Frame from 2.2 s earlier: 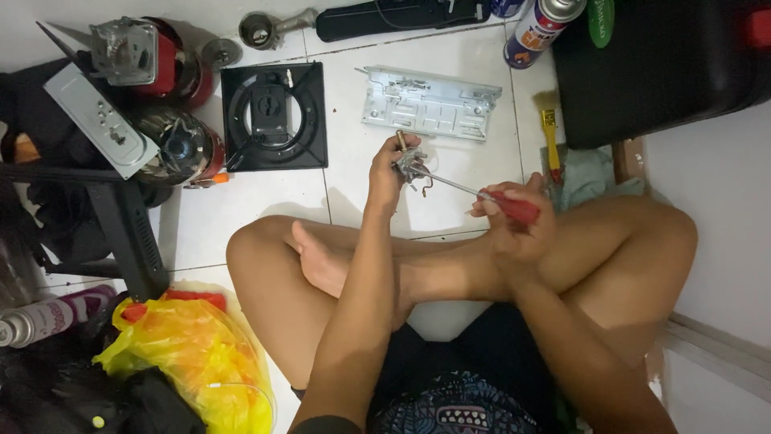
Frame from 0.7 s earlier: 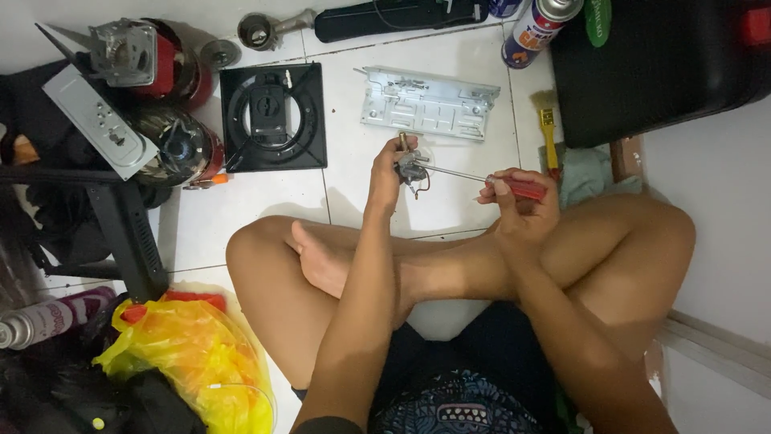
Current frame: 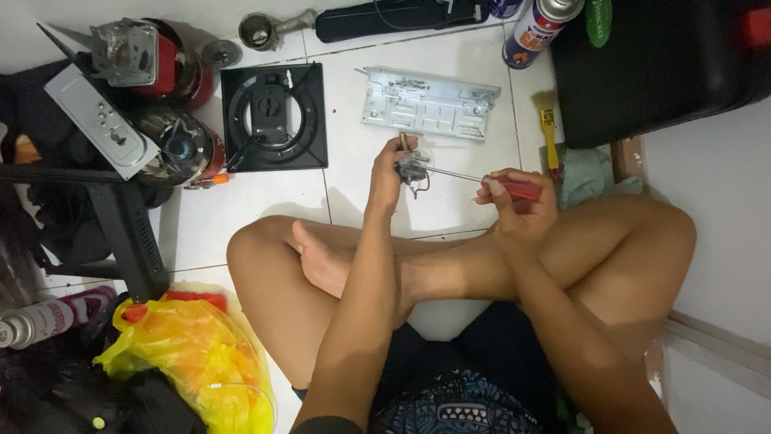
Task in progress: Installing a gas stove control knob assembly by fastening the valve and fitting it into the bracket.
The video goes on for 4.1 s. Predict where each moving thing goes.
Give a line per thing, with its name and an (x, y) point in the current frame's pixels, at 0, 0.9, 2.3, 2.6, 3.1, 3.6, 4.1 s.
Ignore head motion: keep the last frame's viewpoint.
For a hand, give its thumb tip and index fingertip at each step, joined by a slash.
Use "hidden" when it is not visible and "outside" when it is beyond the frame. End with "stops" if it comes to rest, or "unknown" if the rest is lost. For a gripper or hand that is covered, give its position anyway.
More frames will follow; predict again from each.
metal gas valve assembly: (412, 166) (396, 162) (397, 158) stops
red-handled screwdriver: (482, 180) (461, 189) (453, 196) (450, 188) (451, 197) (444, 201) (443, 199)
left hand: (402, 154)/(414, 140) (388, 150)/(399, 133) (389, 150)/(405, 135) (383, 148)/(399, 132) (387, 152)/(403, 139) stops
right hand: (493, 181)/(509, 174) (478, 197)/(486, 192) (470, 193)/(469, 216) (462, 199)/(471, 196) (462, 202)/(464, 201) (453, 210)/(459, 213) (451, 214)/(463, 209)

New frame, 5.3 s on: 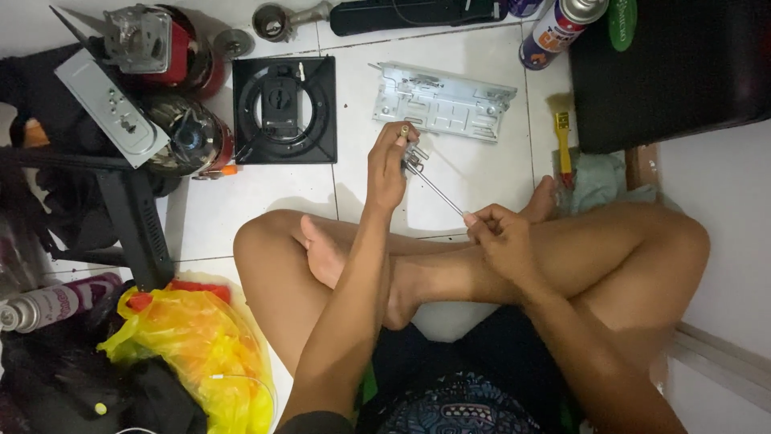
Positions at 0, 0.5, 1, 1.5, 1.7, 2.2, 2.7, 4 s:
red-handled screwdriver: (455, 207) (461, 204) (444, 203) (447, 209) (443, 207) (402, 207) (415, 217) (423, 241)
left hand: (398, 139)/(417, 143) (387, 134)/(413, 142) (387, 133)/(412, 145) (385, 131)/(408, 144) (385, 130)/(410, 144) (378, 131)/(402, 141) (385, 128)/(405, 144) (378, 129)/(400, 139)
right hand: (470, 217)/(470, 227) (463, 223)/(467, 219) (456, 227)/(456, 228) (455, 224)/(446, 232) (456, 220)/(448, 230) (443, 221)/(442, 220) (446, 218)/(434, 223) (449, 214)/(438, 224)

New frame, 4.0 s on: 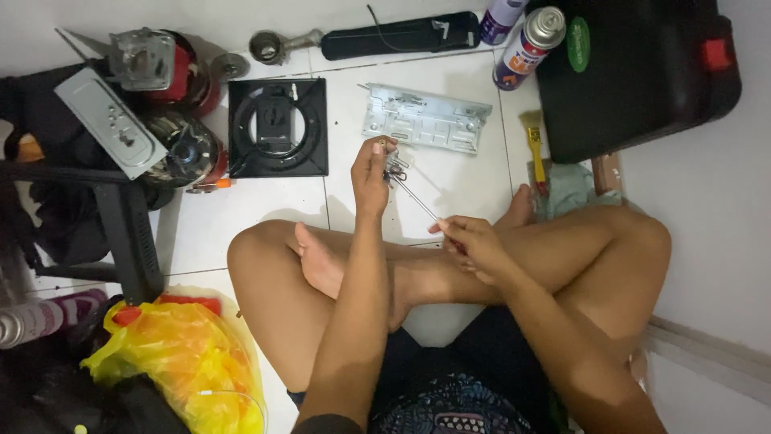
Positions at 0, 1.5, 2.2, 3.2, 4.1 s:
metal gas valve assembly: (394, 165) (417, 181) (433, 175) (452, 182) (458, 182)
red-handled screwdriver: (430, 213) (458, 169) stops
left hand: (374, 142)/(395, 151) (427, 178)/(430, 165) (426, 187)/(441, 156) (443, 177)/(442, 166) (445, 183)/(441, 167)
right hand: (443, 221)/(433, 231) (430, 200)/(421, 175) (441, 167)/(435, 157) (466, 145)/(452, 168) (476, 136)/(456, 164)

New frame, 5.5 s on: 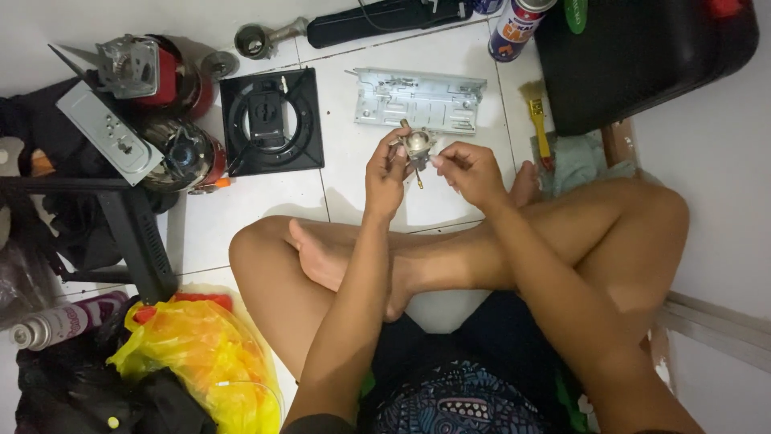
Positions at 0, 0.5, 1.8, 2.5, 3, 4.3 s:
metal gas valve assembly: (416, 148) (415, 149) (397, 141) (384, 128) (385, 133) (390, 103)
left hand: (400, 147)/(407, 129) (401, 148)/(407, 129) (384, 148)/(381, 128) (371, 135)/(367, 116) (372, 142)/(366, 127) (371, 99)/(371, 87)
right hand: (437, 160)/(439, 171) (432, 161)/(436, 176) (430, 207)/(429, 203) (419, 181)/(437, 186) (438, 174)/(455, 178) (435, 171)/(426, 162)

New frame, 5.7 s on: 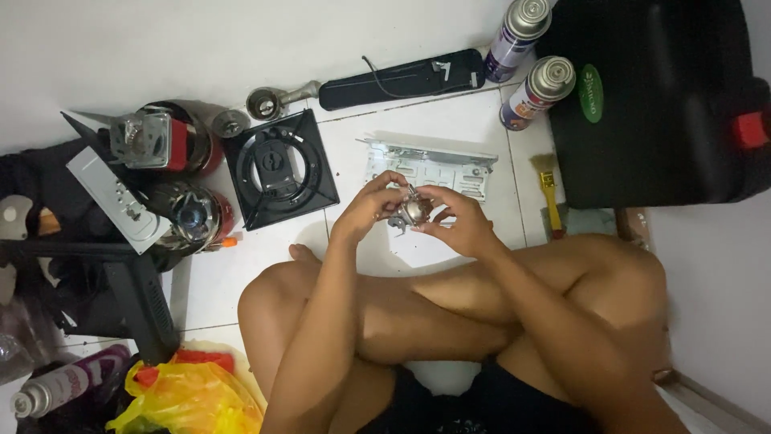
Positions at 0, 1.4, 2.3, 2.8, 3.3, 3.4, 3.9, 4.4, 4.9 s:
metal gas valve assembly: (412, 210) (412, 206) (413, 219) (437, 198) (446, 183) (443, 185) (431, 182) (425, 184) (423, 186)
silver sheet-metal bracket: (430, 169) (430, 169) (430, 170) (449, 176) (458, 179) stops
left hand: (405, 190)/(405, 187) (399, 165)/(409, 190) (365, 161)/(354, 137) (390, 163)/(388, 164) (408, 159)/(413, 159) (409, 157)/(413, 157) (416, 157)/(417, 164) (415, 158)/(415, 155) (419, 151)/(409, 158)
right hand: (419, 230)/(420, 189) (419, 223)/(415, 191) (424, 225)/(414, 201) (454, 183)/(441, 182) (471, 166)/(449, 182) (466, 169)/(447, 182) (447, 184)/(440, 166) (437, 189)/(435, 171) (432, 191)/(439, 183)

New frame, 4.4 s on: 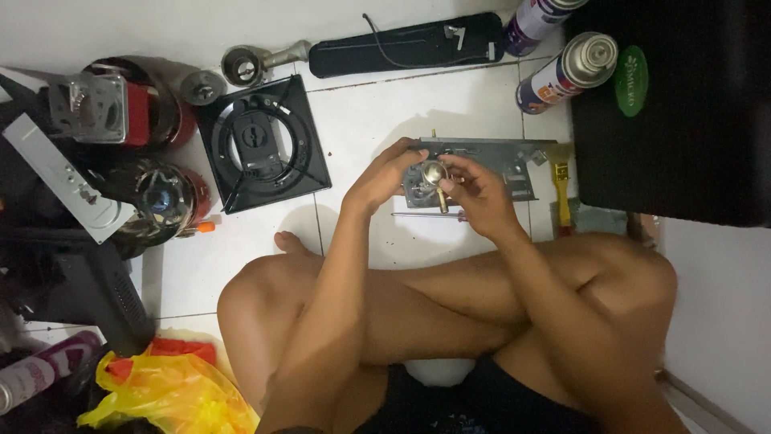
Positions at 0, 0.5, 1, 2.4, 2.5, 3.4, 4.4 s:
metal gas valve assembly: (434, 177) (432, 180) (433, 179) (447, 236) (445, 236) (457, 229) (447, 235)
silver sheet-metal bracket: (473, 172) (472, 174) (474, 175) (471, 203) (471, 198) (471, 211) (475, 212)
left hand: (428, 151)/(424, 145) (436, 146)/(418, 148) (437, 155)/(415, 154) (410, 218)/(421, 206) (413, 221)/(420, 210) (417, 242)/(422, 219) (415, 233)/(421, 213)
right hand: (447, 184)/(445, 162) (443, 186)/(450, 177) (443, 185)/(453, 178) (437, 254)/(451, 220) (436, 254)/(452, 223) (462, 229)/(468, 212) (446, 253)/(451, 220)

